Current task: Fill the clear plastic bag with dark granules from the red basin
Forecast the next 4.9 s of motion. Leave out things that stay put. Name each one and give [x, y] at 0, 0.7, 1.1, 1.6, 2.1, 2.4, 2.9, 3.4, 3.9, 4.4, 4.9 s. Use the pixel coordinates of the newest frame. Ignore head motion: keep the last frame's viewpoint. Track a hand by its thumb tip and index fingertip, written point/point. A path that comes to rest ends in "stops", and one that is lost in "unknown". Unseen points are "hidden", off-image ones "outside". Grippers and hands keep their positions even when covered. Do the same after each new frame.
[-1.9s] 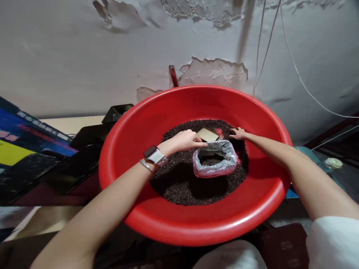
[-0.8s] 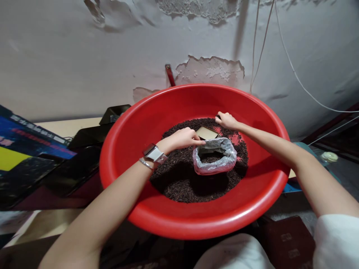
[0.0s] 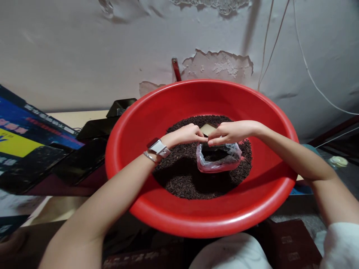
clear plastic bag: [219, 157] [221, 145] [220, 152] [220, 152] [220, 152] [222, 147] [219, 157] [220, 152] [220, 153] [221, 149] [219, 157]
right hand: [210, 146]/[212, 150] [185, 177]/[175, 176] [158, 183]/[158, 166] [162, 183]/[161, 172] [180, 195]/[181, 187] [193, 180]/[193, 173] [214, 144]/[212, 142] [179, 198]/[176, 182] [175, 192]/[177, 183] [185, 181]/[188, 178] [207, 140]/[205, 140]

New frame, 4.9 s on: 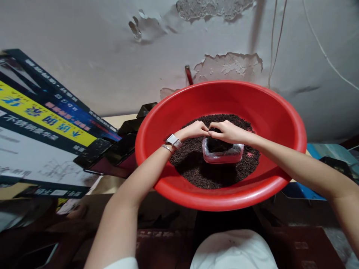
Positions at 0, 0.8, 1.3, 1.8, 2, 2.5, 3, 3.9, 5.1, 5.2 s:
left hand: [210, 135]/[200, 135] [215, 136]/[206, 139] [215, 136]/[206, 139] [216, 136]/[209, 137] [216, 136]/[210, 137] [215, 136]/[208, 138] [210, 135]/[204, 138] [214, 135]/[204, 139] stops
right hand: [210, 133]/[209, 134] [189, 181]/[186, 174] unknown

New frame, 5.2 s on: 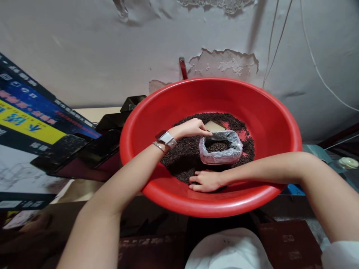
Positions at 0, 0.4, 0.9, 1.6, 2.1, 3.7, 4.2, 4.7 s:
clear plastic bag: [221, 147] [221, 147] [220, 155] [220, 151] [220, 147] hidden [220, 151] hidden
left hand: [213, 135]/[203, 138] [214, 136]/[203, 139] [204, 134]/[198, 137] [209, 136]/[200, 138] [214, 135]/[200, 139] unknown
right hand: [189, 188]/[191, 185] [187, 187]/[191, 184] [199, 140]/[202, 140] [213, 139]/[209, 136] unknown

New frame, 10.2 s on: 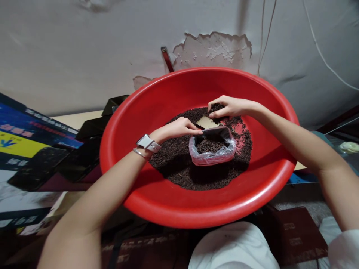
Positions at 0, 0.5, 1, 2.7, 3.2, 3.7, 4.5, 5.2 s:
right hand: [211, 118]/[211, 119] [211, 138]/[201, 135] [215, 151]/[217, 152] unknown

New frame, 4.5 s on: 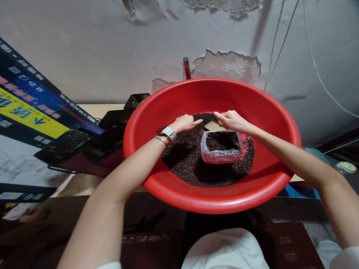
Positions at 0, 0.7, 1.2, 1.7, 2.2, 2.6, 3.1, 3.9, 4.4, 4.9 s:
clear plastic bag: [221, 146] [220, 145] [224, 135] [226, 134] [221, 127] [222, 130] [220, 132] [226, 135] [221, 134] [221, 130]
left hand: [203, 122]/[191, 133] [215, 131]/[209, 140] [212, 122]/[205, 124] [212, 116]/[206, 117] [208, 146]/[208, 147] [213, 132]/[206, 129] [207, 136]/[206, 135] [211, 158]/[205, 167] [209, 135]/[195, 140] [175, 90]/[164, 106]
right hand: [213, 114]/[222, 129] [221, 132]/[226, 134] [224, 115]/[227, 116] [227, 109]/[230, 111] [226, 147]/[220, 143] [225, 151]/[221, 134] [228, 133]/[225, 134] [249, 150]/[250, 159] [236, 133]/[227, 116] [246, 99]/[249, 92]

